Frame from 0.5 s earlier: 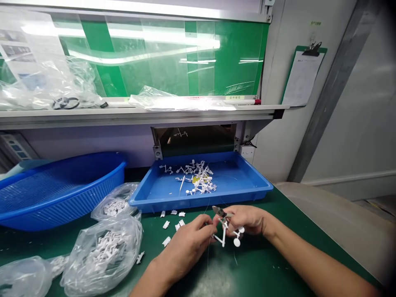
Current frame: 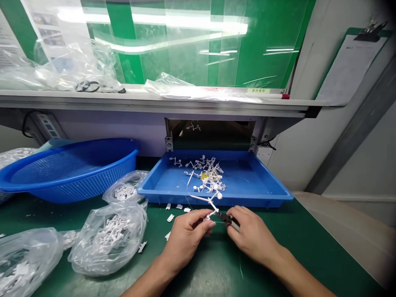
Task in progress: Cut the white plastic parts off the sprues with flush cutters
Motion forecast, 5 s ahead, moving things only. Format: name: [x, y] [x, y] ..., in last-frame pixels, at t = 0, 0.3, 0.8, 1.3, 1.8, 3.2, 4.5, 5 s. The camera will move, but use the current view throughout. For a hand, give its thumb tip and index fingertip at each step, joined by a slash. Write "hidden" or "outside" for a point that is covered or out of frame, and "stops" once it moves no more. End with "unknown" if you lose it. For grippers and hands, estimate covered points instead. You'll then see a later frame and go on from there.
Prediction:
flush cutters: [226, 219] [225, 224] [224, 227] [233, 205] [216, 228] [227, 219] [228, 224] [222, 230]
white plastic sprue: [210, 201] [215, 206] [216, 208] [207, 228] [211, 239] [221, 236] [184, 244] [193, 239]
left hand: [214, 222]/[216, 216] [215, 226]/[219, 220] [216, 228]/[220, 222] [198, 248]/[189, 245] [223, 255]/[216, 264] [210, 223]/[215, 215] [174, 224]/[182, 222] [185, 242]/[187, 245]
right hand: [234, 225]/[231, 226] [231, 230]/[227, 227] [231, 231]/[230, 233] [237, 213]/[228, 201] [218, 244]/[209, 237] [232, 227]/[226, 223] [238, 232]/[235, 232] [224, 240]/[218, 237]

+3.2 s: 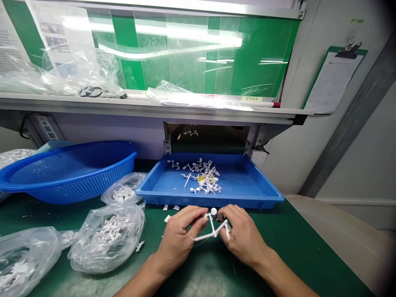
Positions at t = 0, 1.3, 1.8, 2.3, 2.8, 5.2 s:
flush cutters: [221, 218] [222, 223] [216, 228] [216, 223] [215, 224] hidden
white plastic sprue: [215, 232] [180, 242] [189, 237] [203, 203] [208, 204] hidden
left hand: [205, 220]/[209, 214] [171, 223]/[179, 221] [181, 240]/[183, 243] [204, 222]/[202, 217] [207, 224]/[208, 220] [194, 136]/[190, 138]
right hand: [226, 225]/[220, 221] [231, 230]/[228, 231] [218, 237]/[213, 234] [222, 234]/[216, 228] [223, 234]/[218, 234] [222, 224]/[221, 229]

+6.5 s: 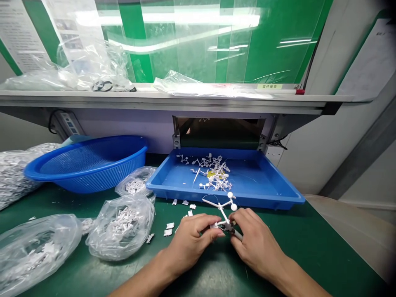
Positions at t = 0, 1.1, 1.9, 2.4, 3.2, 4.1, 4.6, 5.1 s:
flush cutters: [230, 228] [234, 216] [244, 216] [230, 224] [245, 209] [226, 244] [236, 202] [240, 219]
white plastic sprue: [221, 207] [227, 219] [224, 239] [227, 232] [234, 275] [234, 275] [234, 275] [216, 197]
left hand: [222, 231]/[225, 226] [207, 231]/[196, 229] [219, 228]/[224, 227] [217, 224]/[222, 218] [220, 218]/[221, 214] [190, 252]/[191, 249] unknown
right hand: [237, 234]/[232, 228] [234, 222]/[227, 206] [236, 232]/[233, 234] [237, 233]/[231, 228] [251, 217]/[249, 219] [230, 256]/[227, 258] [232, 221]/[228, 207] [246, 227]/[240, 219]

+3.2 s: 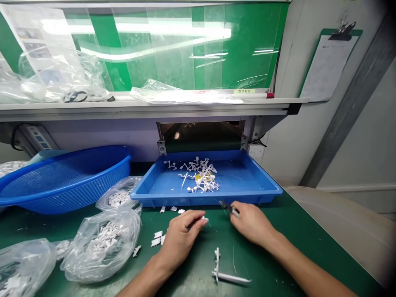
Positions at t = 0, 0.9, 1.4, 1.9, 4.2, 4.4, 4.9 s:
flush cutters: [229, 208] [211, 244] [219, 202] [225, 218] [269, 177] [237, 193] [222, 211]
white plastic sprue: [222, 272] [222, 272] [222, 272] [200, 200] hidden hidden hidden
white plastic sprue: [185, 177] [185, 177] [185, 177] [185, 177] [185, 177] [185, 177] [195, 176]
left hand: [204, 219]/[206, 215] [172, 257]/[175, 255] unknown
right hand: [235, 214]/[233, 217] [215, 255]/[212, 257] [216, 221]/[213, 208] [230, 224]/[224, 218] [257, 183]/[255, 179] [234, 194]/[230, 188] [228, 216]/[220, 211]

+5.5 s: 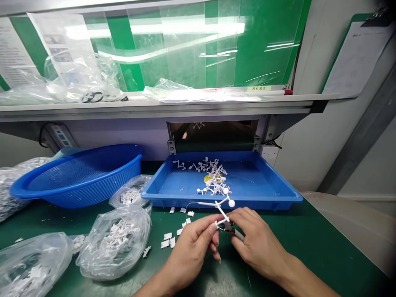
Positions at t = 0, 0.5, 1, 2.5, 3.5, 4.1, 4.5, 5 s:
flush cutters: [231, 228] [231, 229] [236, 236] [232, 222] [245, 211] [219, 245] [222, 243] [228, 233]
white plastic sprue: [218, 206] [221, 209] [218, 220] [219, 231] [214, 265] [214, 265] [214, 253] [221, 258]
small white rectangular plastic part: hidden [216, 227] [218, 238] [184, 270] stops
left hand: [219, 225]/[226, 217] [221, 227]/[228, 221] [222, 236]/[229, 239] [215, 224]/[217, 219] [209, 217]/[209, 211] [119, 230]/[115, 222] [208, 259]/[209, 262] [208, 248]/[209, 259]
right hand: [238, 235]/[226, 227] [239, 233]/[226, 225] [248, 239]/[246, 246] [235, 226]/[231, 223] [250, 224]/[243, 221] [217, 256]/[215, 260] [224, 250]/[219, 249] [224, 247]/[221, 243]

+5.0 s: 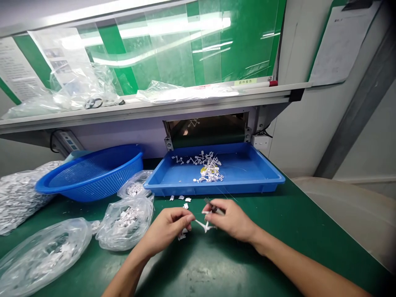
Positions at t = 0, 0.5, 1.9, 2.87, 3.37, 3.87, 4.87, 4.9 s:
flush cutters: [213, 207] [231, 186] [218, 203] [207, 223] hidden hidden [224, 197] [224, 197]
white plastic sprue: [205, 224] [221, 200] [203, 189] [200, 218] hidden hidden hidden hidden
white plastic sprue: hidden hidden [200, 181] [200, 181] [200, 181] [200, 181] [221, 201] [221, 202]
left hand: [196, 218]/[198, 227] [224, 216]/[227, 209] [207, 204]/[211, 198] [86, 210]/[91, 212] [79, 208]/[84, 209] [191, 176]/[190, 173] [214, 198]/[218, 195] [214, 199]/[218, 195]
right hand: [209, 217]/[207, 215] [224, 193]/[221, 191] [225, 209]/[218, 207] [213, 225]/[203, 221] unknown

